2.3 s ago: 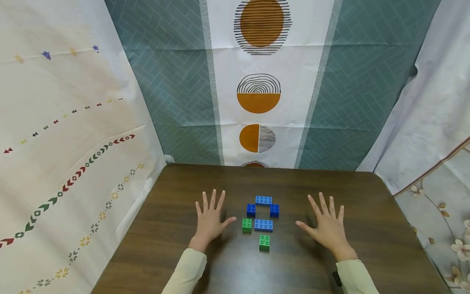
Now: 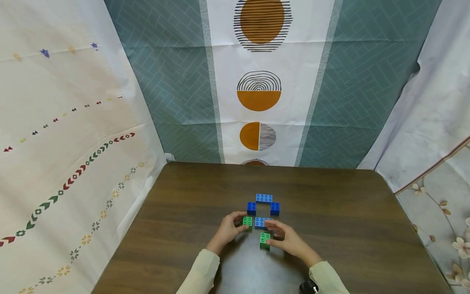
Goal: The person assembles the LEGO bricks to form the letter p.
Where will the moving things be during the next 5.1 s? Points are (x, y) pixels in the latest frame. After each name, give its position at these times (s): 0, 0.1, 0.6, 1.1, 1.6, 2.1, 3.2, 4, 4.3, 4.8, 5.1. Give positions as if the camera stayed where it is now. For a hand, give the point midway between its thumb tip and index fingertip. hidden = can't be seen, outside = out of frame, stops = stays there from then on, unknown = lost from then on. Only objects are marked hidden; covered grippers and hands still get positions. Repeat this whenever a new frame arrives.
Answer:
green square LEGO brick: (248, 223) (248, 223) (248, 223) (247, 223) (247, 223) (248, 223) (255, 223) (261, 228) stops

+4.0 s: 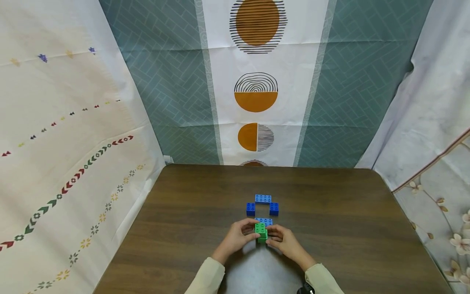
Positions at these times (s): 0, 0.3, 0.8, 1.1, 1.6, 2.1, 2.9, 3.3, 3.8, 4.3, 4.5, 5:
light blue long LEGO brick: (264, 221) (264, 221) (264, 221) (264, 221) (264, 221) (264, 221) (264, 221) (264, 221) (264, 222) (271, 223) (275, 221) (280, 219)
right hand: (264, 235) (264, 236) (264, 235) (265, 236) (264, 236) (267, 233) (267, 220) (264, 223) (264, 223) (271, 223) (275, 222) (278, 219)

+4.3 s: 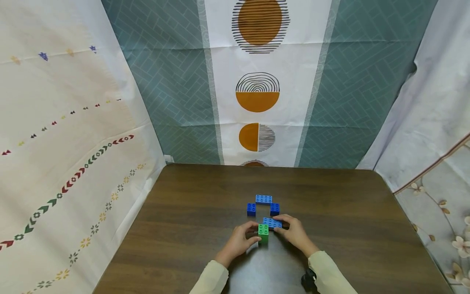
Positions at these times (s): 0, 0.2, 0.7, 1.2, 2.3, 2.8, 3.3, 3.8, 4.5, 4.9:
right hand: (272, 224) (276, 223) (279, 220) (277, 222) (268, 228) (266, 228) (265, 228) stops

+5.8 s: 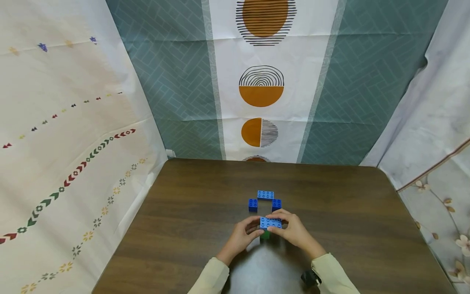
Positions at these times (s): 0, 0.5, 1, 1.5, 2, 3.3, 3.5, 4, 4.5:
dark blue square LEGO brick: (253, 205) (253, 205) (253, 205) (253, 205) (253, 205) (254, 205) (255, 204) (259, 199) (268, 198)
right hand: (264, 224) (267, 219) (271, 201) (260, 198) (253, 200) (252, 204) (253, 203) (258, 198) (266, 196)

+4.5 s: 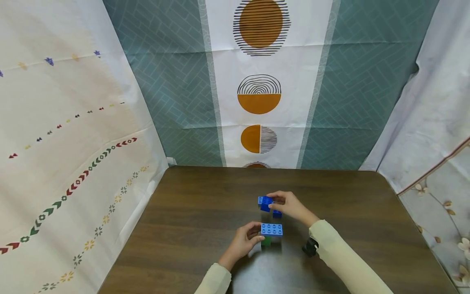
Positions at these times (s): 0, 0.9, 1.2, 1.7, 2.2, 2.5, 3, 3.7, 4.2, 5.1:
dark blue square LEGO brick: (267, 203) (269, 218) (269, 222) stops
right hand: (266, 201) (268, 216) (267, 219) (266, 224) stops

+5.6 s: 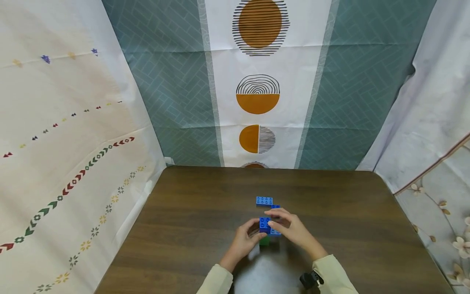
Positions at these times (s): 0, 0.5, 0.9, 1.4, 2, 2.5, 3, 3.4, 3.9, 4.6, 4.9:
dark blue square LEGO brick: (275, 207) (275, 207) (275, 207) (275, 211) (277, 211) (280, 210) (282, 213) (283, 219) (282, 224) stops
right hand: (266, 218) (281, 199) (276, 201) (274, 210) (276, 210) (279, 209) (281, 211) (282, 217) (282, 223) stops

